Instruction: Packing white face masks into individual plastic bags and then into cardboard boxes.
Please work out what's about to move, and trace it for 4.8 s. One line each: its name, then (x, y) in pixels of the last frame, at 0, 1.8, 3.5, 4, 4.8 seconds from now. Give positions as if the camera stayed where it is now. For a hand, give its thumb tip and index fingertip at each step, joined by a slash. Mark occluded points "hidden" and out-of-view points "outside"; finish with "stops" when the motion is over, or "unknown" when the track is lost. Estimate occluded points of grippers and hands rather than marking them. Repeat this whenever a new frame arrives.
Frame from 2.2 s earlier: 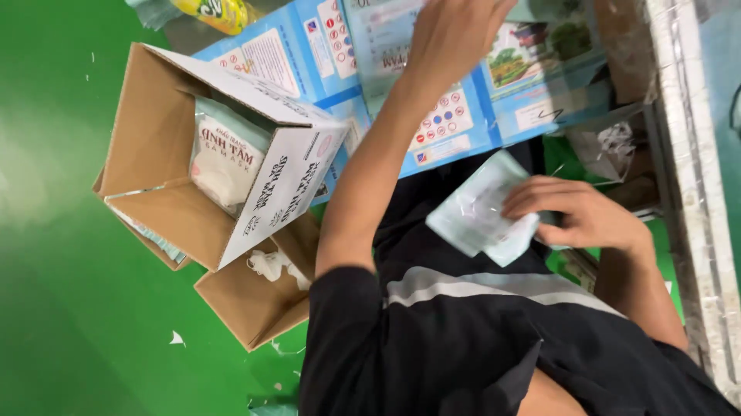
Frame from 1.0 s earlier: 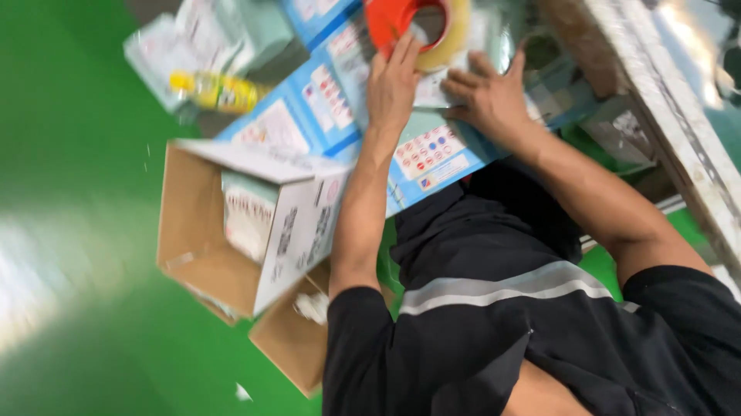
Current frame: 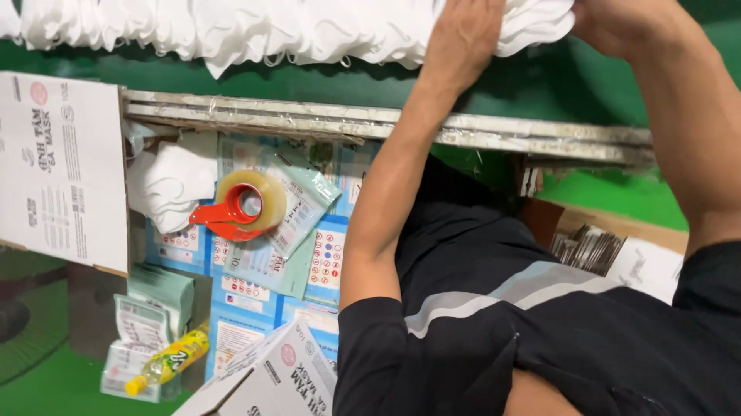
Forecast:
clear and mint-green printed mask bag: (298, 208) (309, 192) hidden (366, 181) (334, 205)
stack of white folded face masks: (530, 23) (373, 313) (356, 321) (303, 282) (284, 312)
left hand: (503, 47)/outside (372, 334)/(355, 327) (342, 343)/(337, 326) (294, 313)/(295, 293) (295, 331)/(277, 343)
right hand: (558, 24)/(566, 13) (290, 240)/(279, 244) unknown

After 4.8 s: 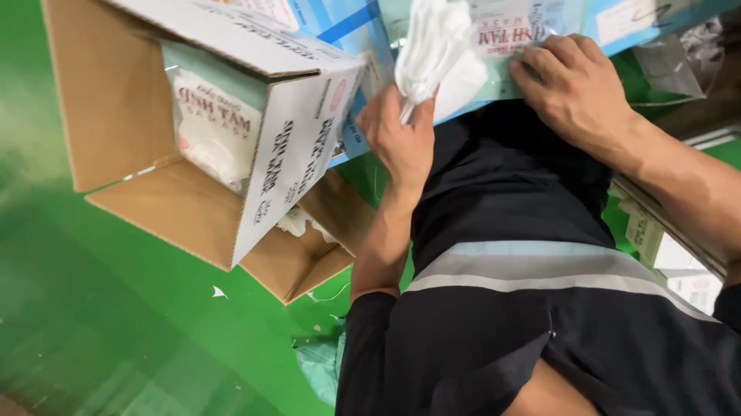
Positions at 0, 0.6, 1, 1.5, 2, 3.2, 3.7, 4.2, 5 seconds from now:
clear and mint-green printed mask bag: (515, 29) outside outside outside (509, 7) outside outside outside outside
stack of white folded face masks: (440, 55) (454, 85) (483, 103) (511, 78) (510, 106) (550, 81) (514, 95) (539, 68) (563, 22)
left hand: (431, 89)/(401, 73) (431, 106)/(398, 66) (456, 119)/(431, 67) (483, 83)/(482, 84) (493, 86)/(478, 89) unknown
right hand: (524, 90)/(511, 64) (534, 95)/(514, 71) (533, 89)/(518, 66) (534, 63)/(535, 42) (551, 50)/(555, 38) (575, 51)/(575, 17) (537, 67)/(534, 37) (557, 45)/(561, 8) (536, 59)/(540, 18)

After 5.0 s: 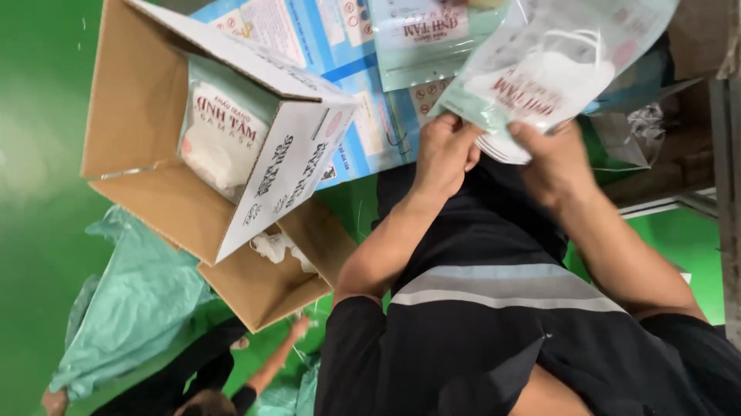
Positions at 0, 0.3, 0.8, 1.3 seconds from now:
clear and mint-green printed mask bag: (556, 64) (582, 71) (538, 157) (499, 167)
stack of white folded face masks: (535, 98) (581, 80) hidden hidden
left hand: (488, 119)/(486, 128) (469, 110)/(493, 87) (511, 171)/(516, 142) (452, 159)/(453, 147)
right hand: (513, 127)/(517, 93) (511, 139)/(514, 97) (530, 158)/(543, 146) (507, 161)/(513, 153)

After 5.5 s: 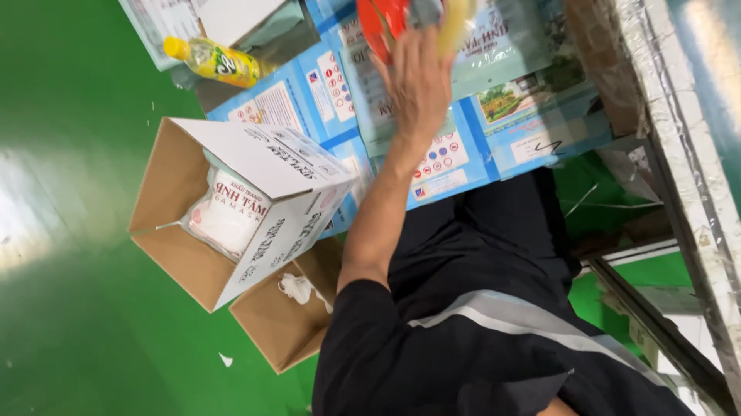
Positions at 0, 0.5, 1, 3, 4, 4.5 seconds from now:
red tape dispenser with clear tape roll: (415, 21) outside outside stops
clear and mint-green printed mask bag: (492, 40) (492, 40) (492, 40) (470, 84) (497, 47) (536, 50)
stack of white folded face masks: hidden hidden outside (445, 158) (480, 142) (526, 118)

